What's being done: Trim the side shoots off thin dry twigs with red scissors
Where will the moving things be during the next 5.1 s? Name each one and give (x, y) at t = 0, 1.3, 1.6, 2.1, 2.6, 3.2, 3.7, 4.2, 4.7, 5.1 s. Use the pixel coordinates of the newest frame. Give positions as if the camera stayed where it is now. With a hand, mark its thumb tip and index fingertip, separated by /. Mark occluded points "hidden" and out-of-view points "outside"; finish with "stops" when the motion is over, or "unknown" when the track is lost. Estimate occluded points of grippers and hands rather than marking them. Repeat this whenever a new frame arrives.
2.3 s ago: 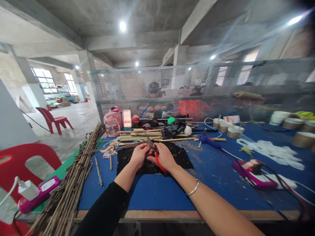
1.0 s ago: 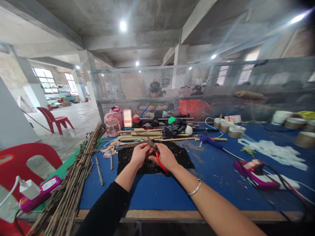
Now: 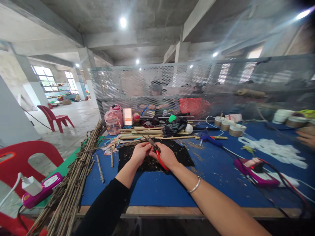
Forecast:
left hand: (136, 143)/(136, 144) (135, 143)/(135, 142) (134, 141)/(135, 144) (135, 142)/(135, 146) (135, 141)/(134, 145) (131, 144)/(134, 146) (130, 143)/(132, 148) (131, 144)/(133, 149) (129, 144)/(131, 149) (129, 142)/(131, 144)

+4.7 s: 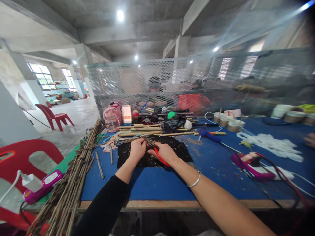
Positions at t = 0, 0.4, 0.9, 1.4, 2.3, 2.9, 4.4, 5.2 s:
red-handled scissors: (156, 150) (156, 149) (164, 143) (164, 142) (164, 140) (163, 141) (160, 145) (159, 146)
left hand: (128, 140)/(130, 145) (128, 139)/(130, 141) (123, 139)/(125, 138) (117, 141)/(118, 141) (139, 140)/(137, 140) (131, 135)/(131, 135) (139, 144)/(140, 138) (137, 141)/(137, 136)
right hand: (133, 151)/(135, 147) (133, 150)/(136, 146) (140, 140)/(142, 136) (141, 140)/(143, 137) (140, 140)/(139, 139) (139, 143)/(139, 139) (136, 145)/(138, 135) (135, 145)/(136, 139)

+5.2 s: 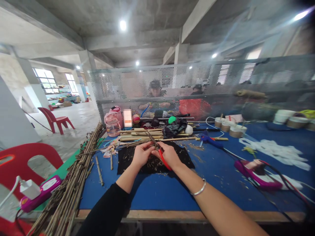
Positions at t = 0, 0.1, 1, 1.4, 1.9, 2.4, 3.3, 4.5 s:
left hand: (138, 146)/(138, 141) (138, 147)/(138, 141) (137, 147)/(139, 144) (134, 149)/(137, 146) (136, 147)/(138, 145) (135, 148)/(138, 149) (137, 147)/(138, 146) (136, 146)/(136, 149)

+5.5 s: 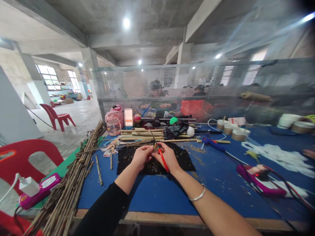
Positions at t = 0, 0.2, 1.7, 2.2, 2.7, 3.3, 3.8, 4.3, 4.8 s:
right hand: (137, 152)/(138, 143) (139, 152)/(138, 143) (135, 156)/(138, 144) (135, 155)/(137, 145) (136, 155)/(137, 150) (135, 156)/(139, 146) (135, 155)/(138, 147) (136, 155)/(139, 152) (136, 157)/(138, 148)

